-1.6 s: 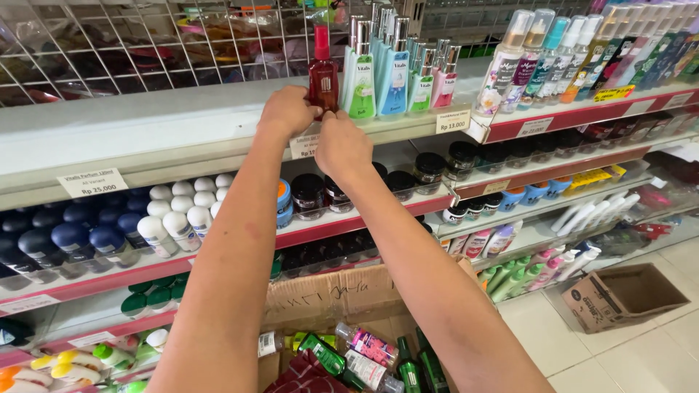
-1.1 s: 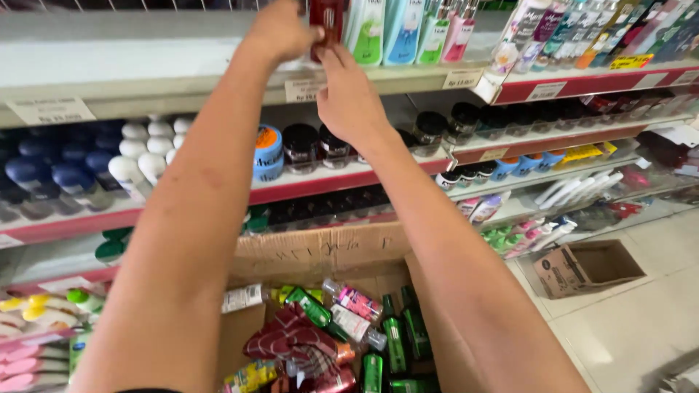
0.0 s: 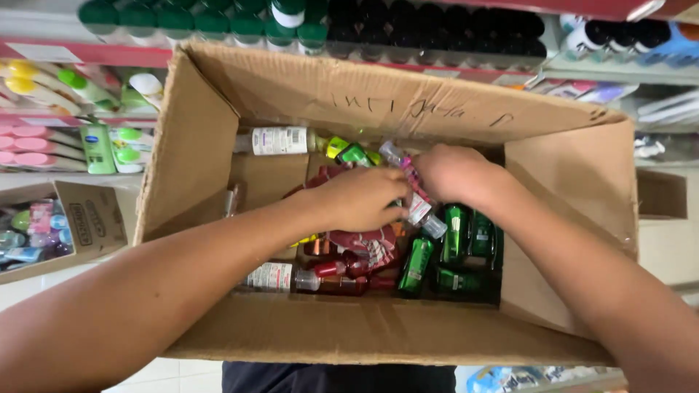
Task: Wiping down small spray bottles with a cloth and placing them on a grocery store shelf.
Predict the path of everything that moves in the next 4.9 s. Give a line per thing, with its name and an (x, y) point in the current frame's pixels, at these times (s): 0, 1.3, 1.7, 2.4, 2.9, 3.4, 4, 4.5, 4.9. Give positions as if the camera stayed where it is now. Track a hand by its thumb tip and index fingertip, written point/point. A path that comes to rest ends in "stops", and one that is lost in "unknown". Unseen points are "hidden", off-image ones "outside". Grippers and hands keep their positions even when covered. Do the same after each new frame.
dark red spray bottle: (352, 265) (356, 218) (417, 102) outside (412, 3) (429, 6) (415, 105) (414, 94) (426, 86)
maroon plaid cloth: (349, 231) (305, 163) (310, 194) (310, 194) (337, 181) (375, 105) (404, 36) (368, 97) (367, 96)
left hand: (402, 213)/(402, 199) (335, 196)/(337, 190) (428, 140)/(413, 92) outside outside outside (406, 79)/(455, 71) (421, 70)/(470, 67) (408, 63)/(455, 60)
right hand: (434, 186)/(430, 180) (389, 237)/(389, 203) (416, 165)/(400, 146) (350, 194)/(319, 152) (371, 174)/(363, 166) (381, 207)/(364, 139) (403, 61)/outside (314, 163)/(300, 58) (327, 161)/(285, 112)

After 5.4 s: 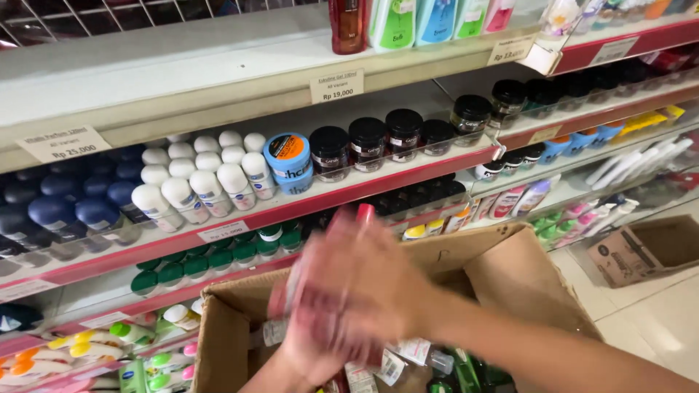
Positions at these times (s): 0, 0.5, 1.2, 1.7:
dark red spray bottle: (349, 289) (364, 309) (357, 299) (360, 285)
maroon plaid cloth: (328, 295) (346, 274) (345, 267) (335, 313)
left hand: (341, 272)/(370, 249) (348, 281)/(376, 275) (336, 281)/(371, 274) (317, 283)/(348, 261)
right hand: (336, 322)/(305, 287) (362, 290)/(345, 223) (346, 305)/(326, 229) (350, 367)/(313, 307)

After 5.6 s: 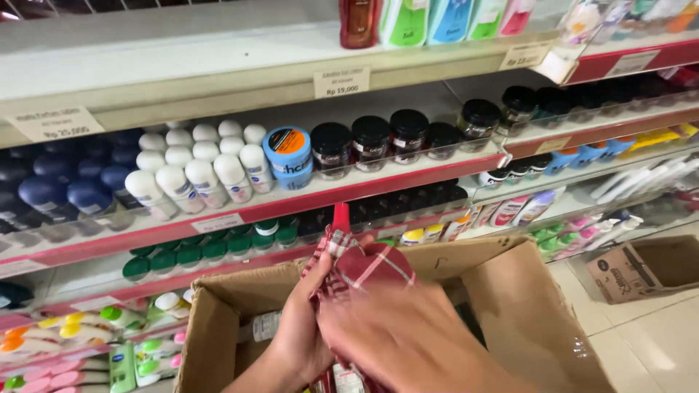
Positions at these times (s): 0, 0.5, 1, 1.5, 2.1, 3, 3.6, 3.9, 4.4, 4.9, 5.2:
dark red spray bottle: (343, 284) (362, 316) (364, 316) (362, 316) (356, 310) (368, 312) (362, 310) (342, 313) (330, 305) (371, 327) (387, 333)
maroon plaid cloth: hidden (362, 295) (359, 302) (355, 312) (368, 275) (406, 280) (388, 280) (341, 291) (341, 304) (377, 316) (408, 292)
left hand: (330, 257)/(370, 252) (323, 274)/(370, 264) (355, 278)/(379, 258) (347, 277)/(362, 254) (307, 261)/(373, 264) (351, 283)/(381, 260) (347, 281)/(372, 265) (323, 312)/(336, 302) (309, 274)/(345, 274) (355, 299)/(378, 277) (386, 315)/(390, 283)

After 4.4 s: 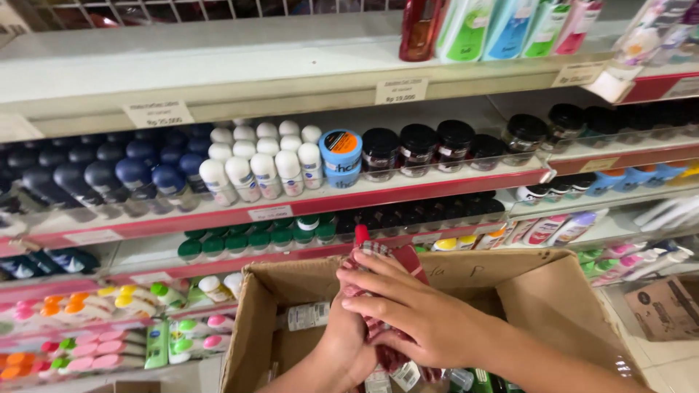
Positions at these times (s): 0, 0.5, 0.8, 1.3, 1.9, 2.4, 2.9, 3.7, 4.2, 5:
dark red spray bottle: (421, 25) (421, 25) (421, 25) (421, 25) (421, 25) (421, 25) hidden hidden hidden outside
dark red spray bottle: (371, 300) (411, 322) (428, 328) (380, 275) (355, 228) (431, 167) (410, 16) (405, 23) (409, 22) (413, 26)
maroon plaid cloth: (388, 295) (426, 304) (452, 287) (405, 294) outside stops
left hand: (352, 270)/(386, 272) (396, 295)/(417, 276) (428, 311)/(430, 281) (351, 248)/(397, 252) (333, 227)/(358, 215) (412, 180)/(434, 133) (402, 33)/outside (397, 62)/(388, 27) (399, 61)/(390, 30) (402, 63)/(390, 33)
right hand: (374, 342)/(346, 304) (402, 280)/(390, 254) (425, 244)/(416, 229) (381, 315)/(369, 246) (388, 353)/(375, 318) (429, 160)/(421, 134) (417, 95)/(432, 51) (427, 115)/(439, 62) (419, 115)/(429, 63) (430, 107)/(436, 66)

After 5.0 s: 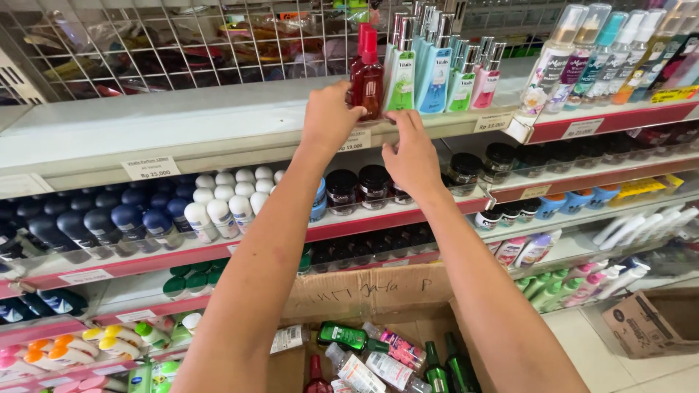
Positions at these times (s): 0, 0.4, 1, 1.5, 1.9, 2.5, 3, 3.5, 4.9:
dark red spray bottle: (317, 383) (317, 383) (317, 383) (317, 383) (317, 383) (317, 383) (317, 383) (317, 383) (342, 319)
left hand: (363, 112)/(352, 88) (362, 112)/(353, 89) (361, 110)/(354, 88) (360, 109)/(354, 87) (344, 109)/(348, 96) (343, 80)/(348, 71) (318, 78)/(325, 82) (347, 332)/(349, 335) (351, 285)/(359, 298)
right hand: (385, 147)/(387, 115) (382, 152)/(382, 116) (381, 153)/(384, 114) (382, 153)/(382, 112) (382, 154)/(381, 114) (382, 156)/(375, 117) (374, 173)/(380, 114) (364, 349)/(366, 333) (361, 303)/(358, 299)

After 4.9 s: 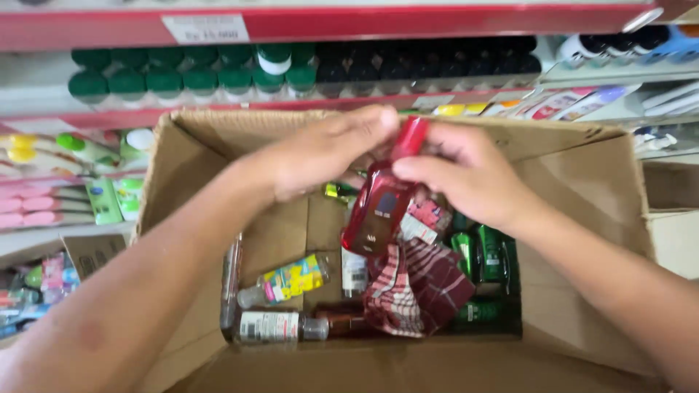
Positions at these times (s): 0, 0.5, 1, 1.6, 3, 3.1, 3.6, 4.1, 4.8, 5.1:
dark red spray bottle: (382, 200) (366, 89) (364, 82) (379, 85) (402, 149) (384, 162) (412, 152) (386, 138) (395, 117) (407, 114)
maroon plaid cloth: (415, 286) (415, 286) (324, 306) (416, 215) (436, 158) (438, 113) (527, 42) (447, 99) (451, 107) (502, 98)
left hand: (393, 142)/(392, 161) (330, 32)/(409, 30) (339, 43)/(397, 43) (353, 40)/(407, 20) (386, 144)/(414, 150) (383, 132)/(416, 137) (400, 110)/(436, 118) (355, 94)/(421, 87) (372, 95)/(403, 88) (386, 75)/(419, 58)
right hand: (399, 170)/(391, 162) (380, 269)/(382, 225) (339, 334)/(327, 287) (407, 213)/(395, 186) (380, 174)/(353, 114) (372, 181)/(346, 121) (430, 135)/(395, 67) (359, 208)/(362, 99) (401, 163)/(402, 117) (447, 135)/(444, 81)

